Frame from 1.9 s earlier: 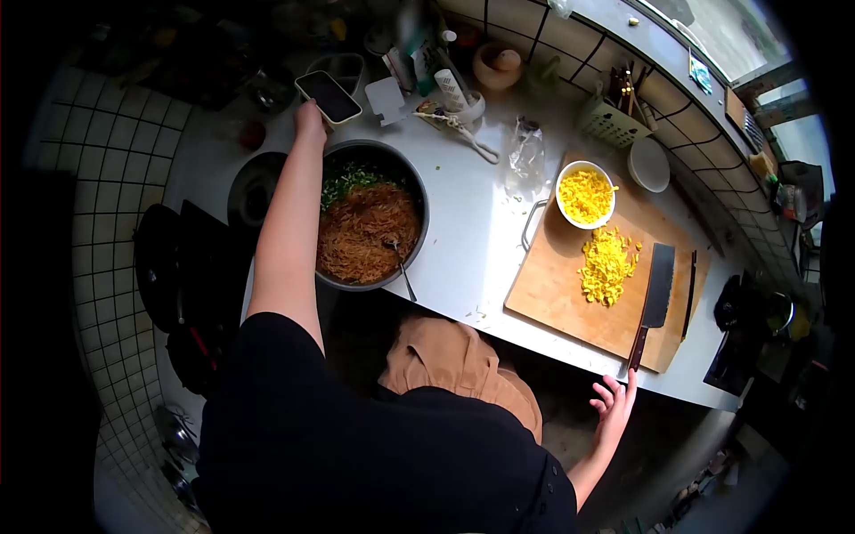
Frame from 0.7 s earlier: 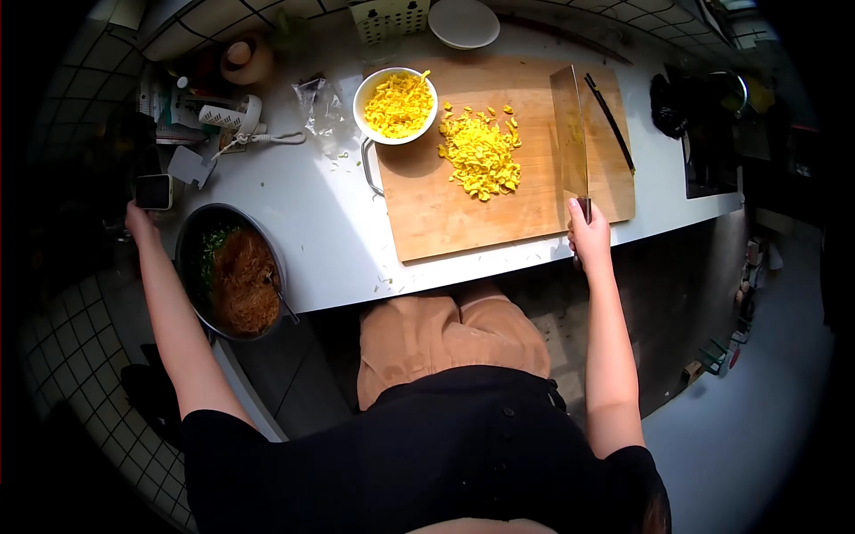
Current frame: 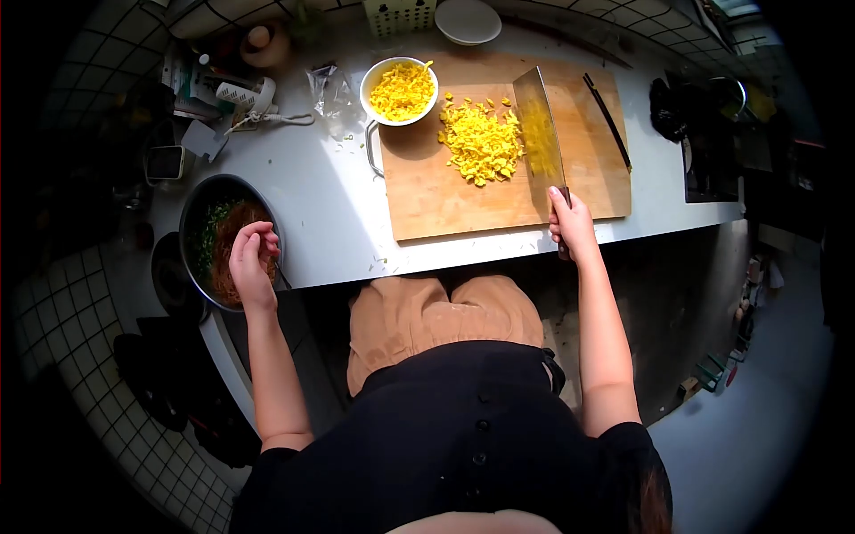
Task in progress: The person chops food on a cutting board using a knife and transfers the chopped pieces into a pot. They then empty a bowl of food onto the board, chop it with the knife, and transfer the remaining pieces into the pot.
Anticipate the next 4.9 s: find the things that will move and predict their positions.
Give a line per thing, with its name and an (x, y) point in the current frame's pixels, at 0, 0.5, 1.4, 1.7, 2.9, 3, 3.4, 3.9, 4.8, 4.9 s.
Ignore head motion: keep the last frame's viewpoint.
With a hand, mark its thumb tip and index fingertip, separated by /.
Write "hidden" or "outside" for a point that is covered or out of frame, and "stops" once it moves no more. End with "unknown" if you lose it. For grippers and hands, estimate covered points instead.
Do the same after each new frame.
cleaver with a dark wooden handle: (545, 150) (486, 201) (561, 134) (520, 149) (498, 184) (504, 172) (559, 126) (574, 100) (590, 142) (587, 140)
pile of chopped yellow egg: (481, 140) (481, 140) (481, 140) (483, 137) (506, 137) (504, 134) (500, 135) (511, 144) stops
left hand: (253, 233)/(268, 224) (312, 244)/(328, 238) (400, 223)/(416, 223) unknown
right hand: (552, 188)/(554, 207) (523, 228)/(539, 227) (571, 173)/(575, 188) (533, 187)/(537, 211) (523, 213)/(533, 219) (529, 201)/(539, 206) (587, 163)/(598, 167) (596, 134)/(602, 137) (577, 173)/(577, 189) (577, 167)/(572, 191)

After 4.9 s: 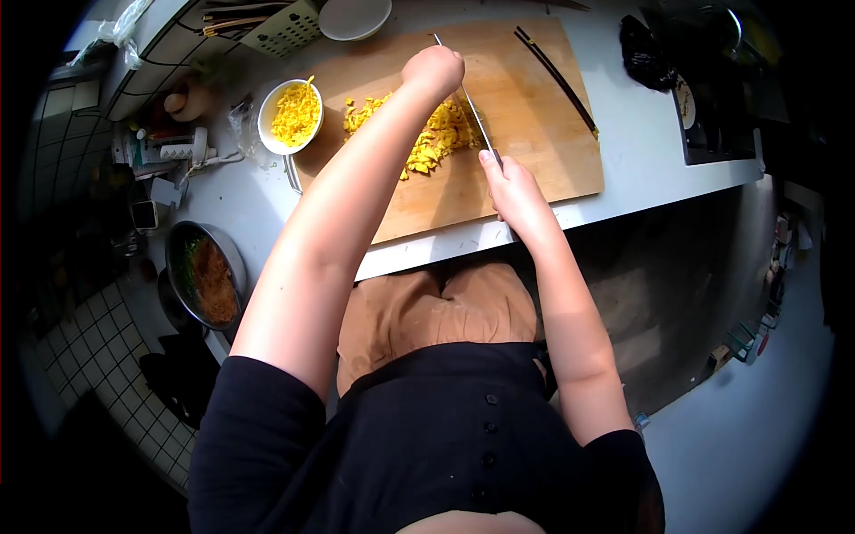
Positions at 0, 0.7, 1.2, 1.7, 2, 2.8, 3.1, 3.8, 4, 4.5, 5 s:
cleaver with a dark wooden handle: (477, 120) (466, 116) (462, 113) (460, 112) (457, 128) (443, 133) (437, 122) (431, 141) (425, 131) (414, 132) (402, 138)
left hand: (451, 61)/(445, 71) (449, 55)/(443, 67) (447, 51)/(441, 64) (441, 54)/(438, 63) (445, 62)/(441, 71) (427, 67)/(426, 76) (425, 60)/(416, 73) (422, 72)/(417, 84) (414, 67)/(410, 79) (403, 69)/(400, 80) (393, 71)/(391, 82)
right hand: (484, 154)/(494, 181) (470, 146)/(474, 185) (464, 142)/(464, 179) (462, 137)/(468, 173) (457, 152)/(462, 184) (442, 160)/(447, 189) (437, 151)/(444, 183) (430, 169)/(434, 196) (424, 159)/(434, 192) (414, 162)/(422, 195) (402, 167)/(411, 196)

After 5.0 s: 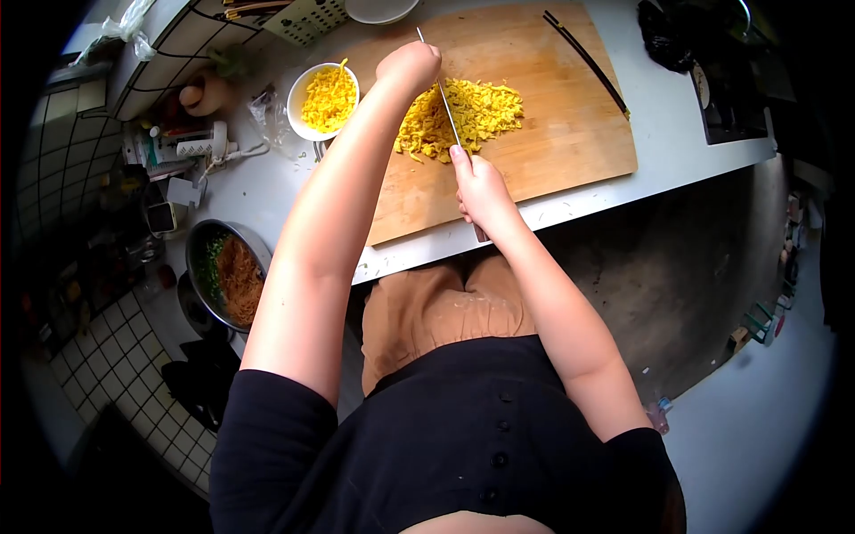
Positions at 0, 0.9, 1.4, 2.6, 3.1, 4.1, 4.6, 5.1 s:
cleaver with a dark wooden handle: (450, 119) (435, 125) (434, 132) (433, 131) (414, 152) (449, 168) (458, 168) (455, 158)
left hand: (432, 52)/(427, 65) (416, 54)/(411, 67) (409, 63)/(407, 72) (404, 55)/(395, 72) (393, 90)/(389, 97) (408, 168)/(404, 161) (427, 173)/(420, 166) (416, 167)/(411, 161)
right hand: (453, 148)/(461, 178) (437, 151)/(448, 180) (438, 160)/(446, 186) (439, 163)/(445, 192) (430, 176)/(435, 206) (497, 187)/(513, 182) (494, 174)/(522, 173) (492, 139)/(521, 152)

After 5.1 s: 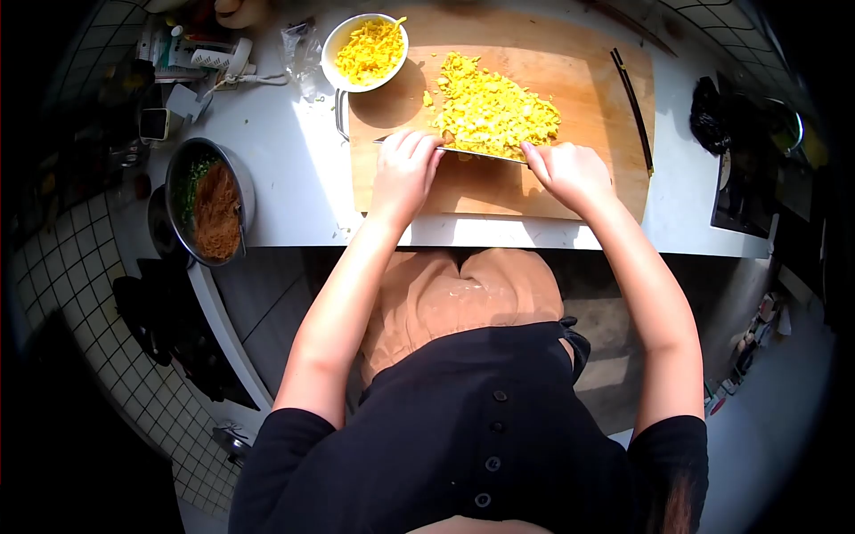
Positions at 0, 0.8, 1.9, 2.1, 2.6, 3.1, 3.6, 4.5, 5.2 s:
cleaver with a dark wooden handle: (481, 156) (484, 119) (484, 80) (476, 59) (477, 61) (499, 48) (497, 46) (527, 143) (516, 138)
left hand: (440, 152)/(438, 144) (439, 121)/(434, 116) (443, 89)/(439, 88) (431, 86)/(427, 85) (433, 77)/(429, 75) (425, 140)/(433, 113) (426, 177)/(436, 167) (444, 122)/(437, 133) (495, 61)/(488, 68)
right hand: (526, 151)/(546, 173) (533, 103)/(554, 129) (529, 52)/(551, 76) (514, 30)/(541, 49) (511, 28)/(535, 47) (556, 17)/(584, 42) (550, 25)/(571, 45) (537, 193)/(543, 214) (519, 168)/(519, 200)

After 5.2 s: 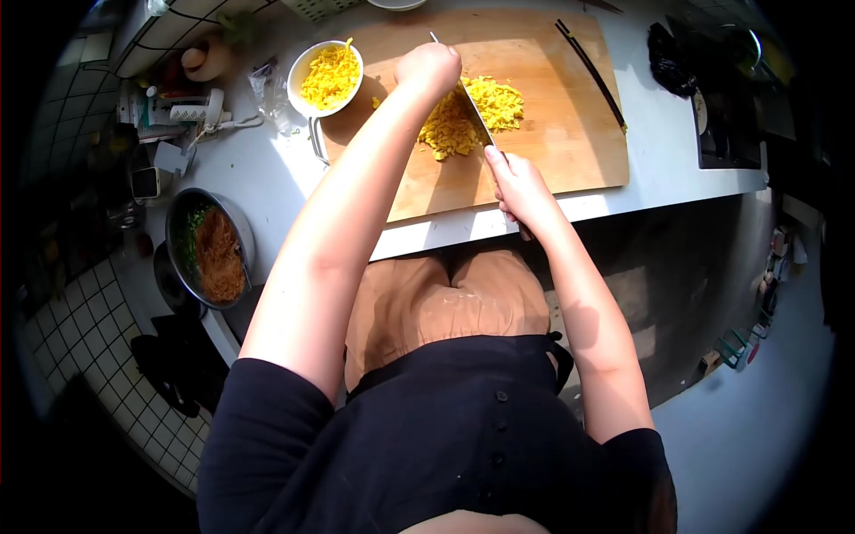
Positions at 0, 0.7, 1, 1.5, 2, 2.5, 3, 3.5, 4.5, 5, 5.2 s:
cleaver with a dark wooden handle: (478, 123) (467, 129) (463, 110) (451, 115) (443, 126) (445, 134) (434, 128) (420, 117) (412, 124) (413, 119) (418, 126)
left hand: (444, 58)/(441, 67) (441, 60)/(437, 70) (437, 48)/(431, 63) (426, 48)/(422, 64) (423, 50)/(417, 67) (420, 55)/(415, 68) (413, 54)/(411, 66) (407, 43)/(396, 58) (406, 40)/(397, 56) (412, 45)/(403, 58) (425, 26)/(410, 49)
right hand: (488, 150)/(496, 181) (471, 155)/(475, 186) (472, 138)/(478, 176) (458, 142)/(463, 178) (450, 150)/(453, 185) (447, 155)/(449, 188) (440, 153)/(444, 186) (427, 143)/(431, 178) (408, 148)/(410, 178) (420, 144)/(415, 176) (424, 152)/(417, 184)

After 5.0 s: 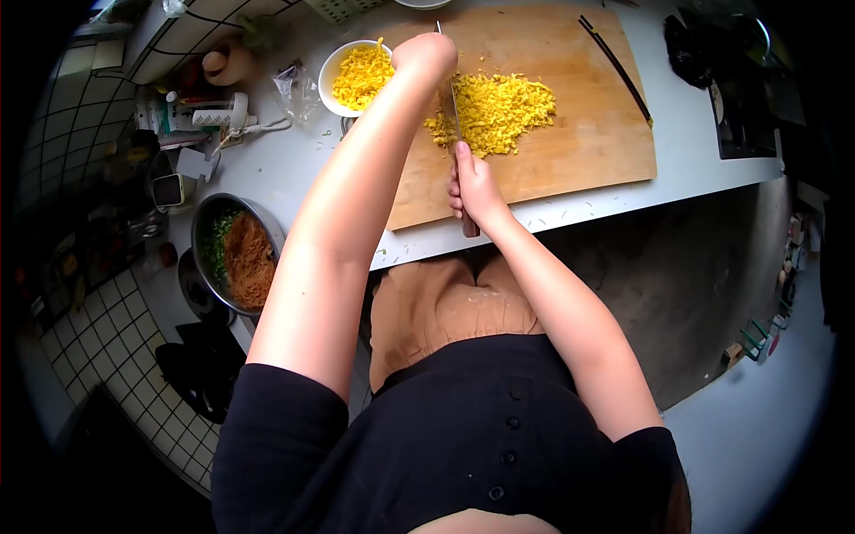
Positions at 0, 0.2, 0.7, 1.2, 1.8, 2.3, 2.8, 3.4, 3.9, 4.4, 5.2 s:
cleaver with a dark wooden handle: (453, 117) (460, 124) (420, 133) (477, 135) (487, 171) (503, 164) (510, 148) (512, 139) (504, 121) (503, 103) (501, 89)
left hand: (444, 44)/(435, 57) (460, 24)/(444, 47) (405, 160)/(413, 188) (396, 184)/(402, 208) (452, 171)/(451, 156) (473, 173)/(470, 165) (477, 166)/(474, 158) (481, 152)/(479, 147) (469, 134)/(465, 133) (470, 123)/(464, 121) (468, 102)/(461, 104)
right hand: (461, 142)/(457, 175) (468, 151)/(461, 182) (440, 170)/(441, 198) (504, 186)/(518, 206) (527, 203)/(543, 197) (544, 165)/(568, 166) (546, 128)/(567, 143) (546, 112)/(572, 131) (540, 91)/(571, 111) (535, 72)/(570, 93) (528, 56)/(557, 75)

